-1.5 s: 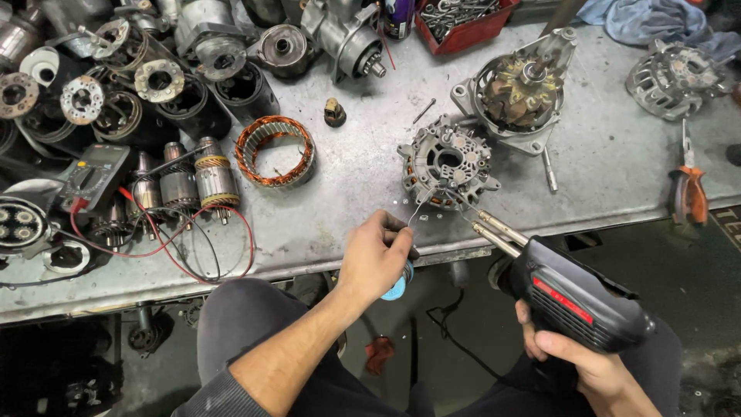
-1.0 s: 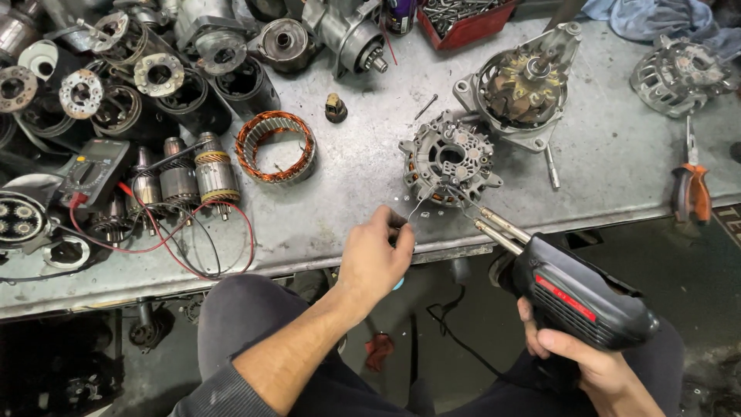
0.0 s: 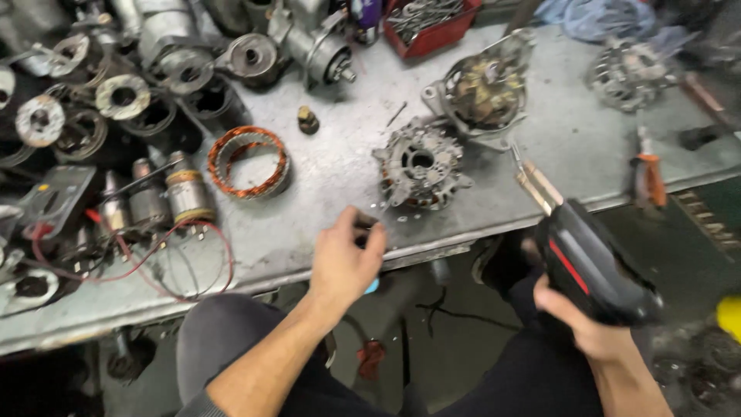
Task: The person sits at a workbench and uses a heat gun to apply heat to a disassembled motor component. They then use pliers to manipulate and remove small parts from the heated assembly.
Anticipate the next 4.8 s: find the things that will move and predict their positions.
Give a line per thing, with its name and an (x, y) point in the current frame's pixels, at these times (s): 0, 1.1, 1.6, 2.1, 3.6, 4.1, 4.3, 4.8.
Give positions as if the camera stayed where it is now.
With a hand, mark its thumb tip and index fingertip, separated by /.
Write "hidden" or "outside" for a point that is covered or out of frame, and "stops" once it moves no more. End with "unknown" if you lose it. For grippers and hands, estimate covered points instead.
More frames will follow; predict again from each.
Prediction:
black soldering gun with red label: (586, 262) (565, 160) stops
orange-handled long-nose pliers: (647, 167) (644, 169) (478, 239) (455, 237) (460, 257) (449, 258) (442, 254) (413, 257)
blue spool of solder wire: (372, 281) (359, 270) (355, 256) (374, 239) stops
left hand: (380, 226)/(372, 225) (360, 215)/(353, 218) (361, 205)/(352, 201) (399, 201)/(365, 195) stops
right hand: (538, 292)/(547, 240) (631, 182)/(668, 175) (482, 262)/(487, 242) (452, 254)/(464, 244) (461, 269)/(453, 264) (453, 262)/(439, 261) (446, 258)/(431, 258) (413, 254)/(400, 253)

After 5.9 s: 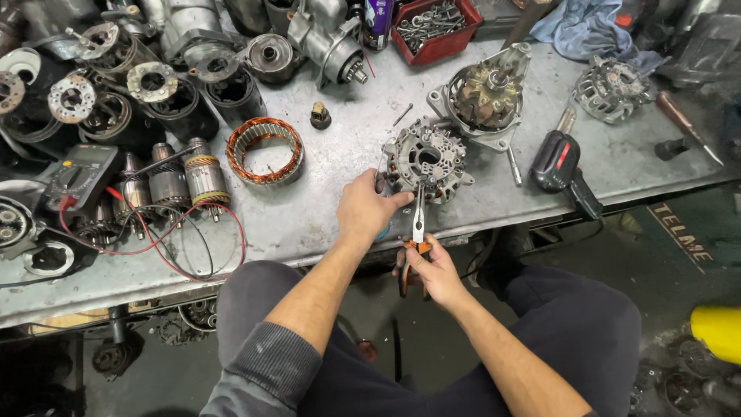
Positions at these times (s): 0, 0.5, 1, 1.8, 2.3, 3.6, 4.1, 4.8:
orange-handled long-nose pliers: (417, 246) (425, 246) (412, 247) (438, 246) (435, 248) (490, 202) (486, 193) (486, 193)
blue spool of solder wire: (383, 232) (382, 231) (381, 229) hidden hidden hidden (351, 235) (369, 302)
left hand: (411, 199)/(381, 191) (411, 196)/(381, 189) (409, 197)/(379, 192) (410, 197)/(380, 194) (411, 197)/(382, 193) (390, 174)/(361, 178) (343, 196)/(357, 194) (387, 247)/(399, 243)
right hand: (410, 250)/(406, 241) (422, 248)/(410, 241) (418, 246)/(399, 242) (436, 248)/(418, 245) (435, 251)/(415, 245) (490, 220)/(498, 205) (585, 194)/(603, 163) (568, 196)/(589, 168)

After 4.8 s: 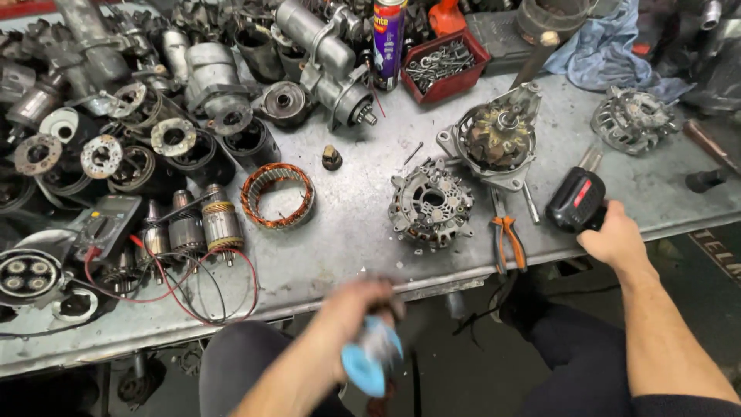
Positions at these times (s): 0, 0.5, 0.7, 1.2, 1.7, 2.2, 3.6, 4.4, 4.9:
black soldering gun with red label: (578, 200) (732, 257) (738, 323) (595, 333) (522, 308) (515, 314) (508, 301) stops
blue spool of solder wire: (373, 356) (362, 360) (359, 361) (349, 365) (360, 277) (366, 280) (369, 282) stops
right hand: (587, 237)/(608, 208) (656, 275)/(663, 248) (676, 336)/(643, 280) (575, 383)/(538, 327) (517, 370)/(496, 328) (499, 371)/(492, 324) (502, 357)/(486, 309) (502, 353)/(483, 321) (506, 352)/(487, 308)

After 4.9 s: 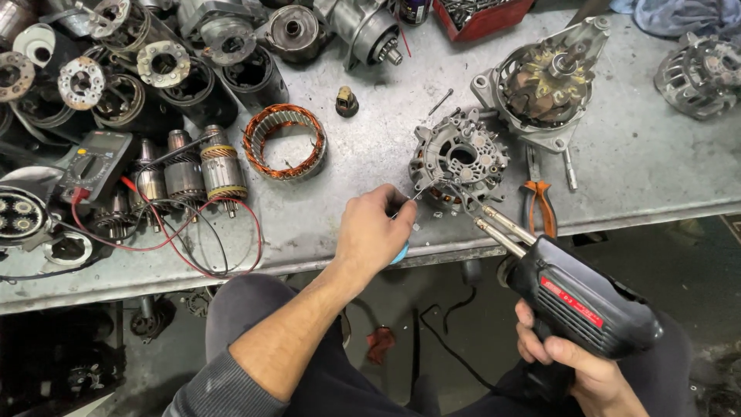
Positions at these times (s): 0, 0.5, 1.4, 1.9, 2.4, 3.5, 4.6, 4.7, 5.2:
black soldering gun with red label: (575, 297) (580, 298) (594, 300) (594, 300) (591, 299) (578, 298) stops
right hand: (551, 347)/(529, 290) (558, 351)/(526, 320) (574, 354)/(541, 290) (573, 354)/(540, 294) (566, 353)/(535, 299) (556, 350)/(527, 303) (553, 344)/(528, 285) stops

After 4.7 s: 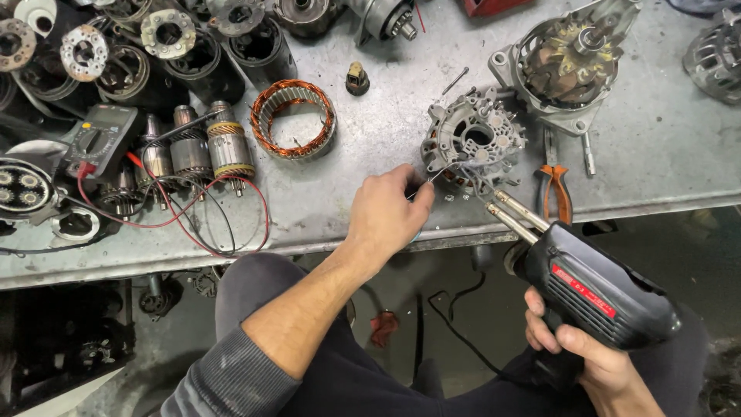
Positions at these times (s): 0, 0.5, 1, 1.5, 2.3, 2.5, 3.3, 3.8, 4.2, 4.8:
black soldering gun with red label: (591, 285) (594, 286) (590, 285) (586, 287) (578, 292) stops
left hand: (429, 187)/(419, 188) (418, 188)/(408, 186) (416, 183)/(410, 180) (419, 189)/(409, 184) stops
right hand: (565, 334)/(541, 273) (567, 336)/(542, 276) (564, 336)/(540, 277) (560, 336)/(539, 275) (550, 338)/(532, 288) (547, 338)/(529, 289) (546, 338)/(534, 277) (549, 340)/(534, 280) (543, 342)/(528, 288) (540, 342)/(533, 282)

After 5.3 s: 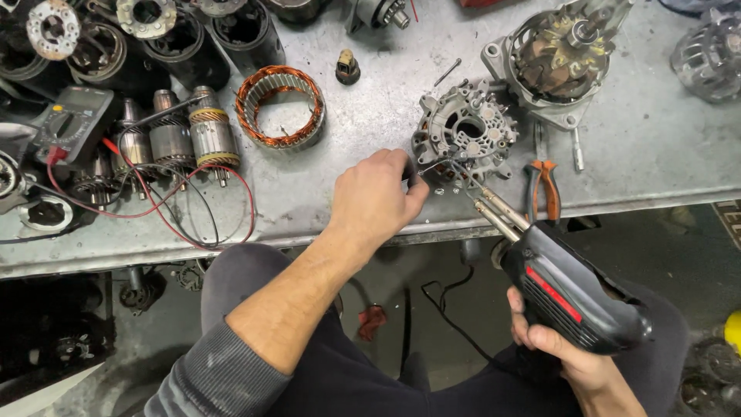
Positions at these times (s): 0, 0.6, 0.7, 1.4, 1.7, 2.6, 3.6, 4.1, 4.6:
black soldering gun with red label: (565, 286) (571, 290) (569, 289) (567, 290) (562, 288) (559, 289) (542, 297) stops
right hand: (535, 336)/(527, 277) (539, 339)/(532, 277) (535, 338)/(528, 278) (531, 339)/(524, 285) (524, 336)/(522, 279) (520, 335)/(519, 287) (498, 343)/(501, 296) (496, 346)/(500, 295) (492, 341)/(496, 305)

